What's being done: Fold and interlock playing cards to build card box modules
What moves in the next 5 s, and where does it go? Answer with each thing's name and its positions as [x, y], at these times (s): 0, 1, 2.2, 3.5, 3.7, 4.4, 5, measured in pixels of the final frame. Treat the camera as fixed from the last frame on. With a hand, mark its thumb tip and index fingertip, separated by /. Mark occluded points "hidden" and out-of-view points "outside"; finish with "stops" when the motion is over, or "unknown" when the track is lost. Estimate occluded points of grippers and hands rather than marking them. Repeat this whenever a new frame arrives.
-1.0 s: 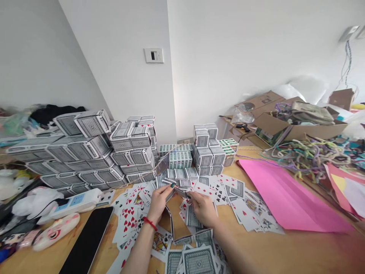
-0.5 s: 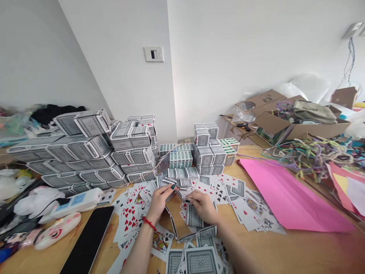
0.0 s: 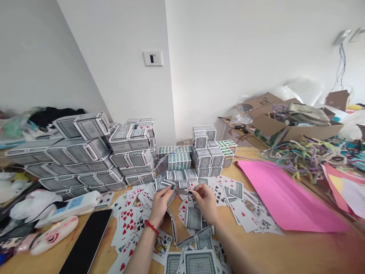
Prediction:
right hand: [193, 190]/[195, 192] [192, 201]/[185, 203] [192, 217]/[193, 207] [198, 188]/[198, 191] [199, 188]/[200, 192] [204, 186]/[202, 184] [204, 186]/[202, 186]

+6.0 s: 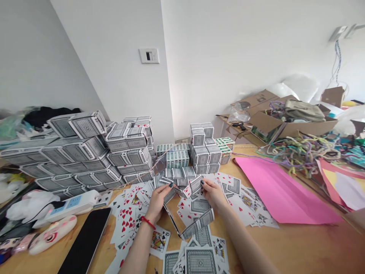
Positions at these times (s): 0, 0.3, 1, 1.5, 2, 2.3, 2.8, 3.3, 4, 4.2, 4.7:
chain of interlocked folded playing cards: [182, 224] [182, 224] [182, 224] [179, 227] [177, 226] [176, 227] [176, 227] [177, 227] [176, 227] [176, 228] [182, 223]
folded playing card: [196, 185] [195, 186] [189, 188] [188, 190] [189, 191] [187, 195] [188, 197] [187, 199] [189, 199] stops
right hand: [202, 183]/[200, 181] [201, 184]/[198, 183] [190, 196]/[192, 182] [186, 199]/[191, 183] [188, 201]/[191, 186] [185, 203]/[192, 193] [182, 204]/[191, 196] [184, 206]/[190, 200] [185, 206]/[188, 201] [184, 206]/[186, 198] [203, 187]/[201, 178]

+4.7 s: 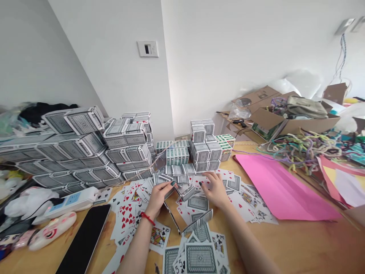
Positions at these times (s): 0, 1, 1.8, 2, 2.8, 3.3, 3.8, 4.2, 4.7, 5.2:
chain of interlocked folded playing cards: [181, 219] [179, 217] [178, 217] [179, 217] [182, 217] [182, 217] [175, 219] [172, 220] stops
red diamond playing card: [201, 183] [201, 180] [196, 188] [197, 187] [192, 190] [188, 192] [183, 196] [181, 197] [178, 200] [177, 202]
right hand: [202, 184]/[201, 175] [208, 177]/[206, 177] [200, 184]/[200, 186] [200, 185]/[199, 187] [197, 187]/[195, 190] [194, 189]/[194, 190] [186, 193]/[185, 196] [183, 201]/[180, 195] [182, 202]/[176, 200] [178, 205]/[174, 204]

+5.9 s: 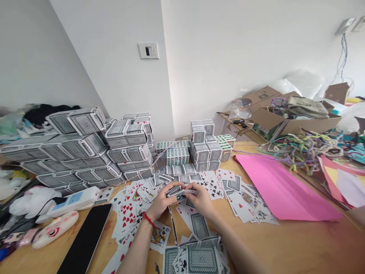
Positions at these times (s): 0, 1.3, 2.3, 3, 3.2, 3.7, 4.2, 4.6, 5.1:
chain of interlocked folded playing cards: [176, 221] [178, 220] [186, 220] [183, 225] [183, 225] [183, 224] [184, 223] [183, 223] [184, 233]
left hand: [178, 199]/[184, 186] [175, 200]/[181, 181] [182, 197]/[183, 196] [180, 191]/[183, 198] [175, 189]/[178, 193] [172, 189]/[175, 192] [175, 190]/[177, 196] [178, 192]/[180, 191] [181, 190]/[181, 199]
right hand: [187, 195]/[186, 193] [189, 190]/[192, 193] [195, 187]/[195, 190] [194, 186]/[191, 186] [194, 184]/[192, 188] [192, 189]/[187, 191] [188, 187]/[186, 197] [188, 186]/[189, 196] [184, 196]/[182, 202]

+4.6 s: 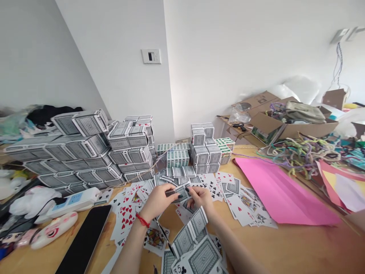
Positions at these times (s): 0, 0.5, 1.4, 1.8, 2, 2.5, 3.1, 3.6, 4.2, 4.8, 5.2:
chain of interlocked folded playing cards: [182, 225] [183, 235] [182, 228] [183, 228] [183, 228] [180, 228] [177, 228] [180, 230] stops
folded playing card: hidden hidden hidden hidden hidden [192, 180] [190, 177] [197, 180] [197, 184] [190, 193] [188, 192]
left hand: [178, 194]/[180, 192] [180, 192]/[180, 200] [177, 203]/[181, 186] [179, 203]/[185, 186] [177, 202]/[184, 185] [175, 199]/[178, 186] [169, 189]/[175, 188] [178, 196]/[183, 188] [174, 193]/[183, 185] [174, 192]/[179, 186] [174, 192]/[179, 186]
right hand: [187, 188]/[188, 198] [183, 198]/[181, 204] [188, 195]/[183, 185] [189, 193]/[182, 187] [189, 193]/[183, 186] [196, 185]/[189, 175] [197, 175]/[193, 175] [202, 181]/[204, 186] [200, 187]/[202, 190] [193, 205]/[196, 209] [192, 204]/[194, 209]

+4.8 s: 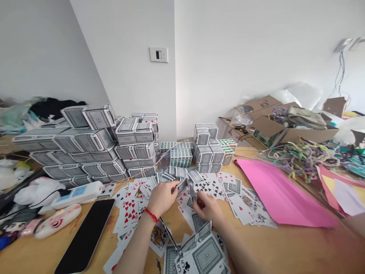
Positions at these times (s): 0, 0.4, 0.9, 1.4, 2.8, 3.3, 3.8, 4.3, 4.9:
folded playing card: [193, 190] [191, 190] [192, 190] [195, 193] [197, 198] [198, 198] [198, 195] [197, 196] [193, 195]
left hand: [177, 189]/[182, 183] [177, 189]/[182, 183] [177, 188]/[182, 184] [176, 189]/[182, 185] [176, 190]/[184, 188] [181, 192]/[188, 190] [176, 201]/[178, 187] [185, 197]/[181, 192] [181, 194]/[179, 192]
right hand: [195, 202]/[198, 207] [194, 201]/[196, 206] [197, 201]/[198, 204] [196, 197]/[193, 196] [194, 202]/[192, 195] [196, 201]/[195, 197] [194, 197]/[196, 193] [192, 199]/[195, 191] [192, 204]/[192, 186]

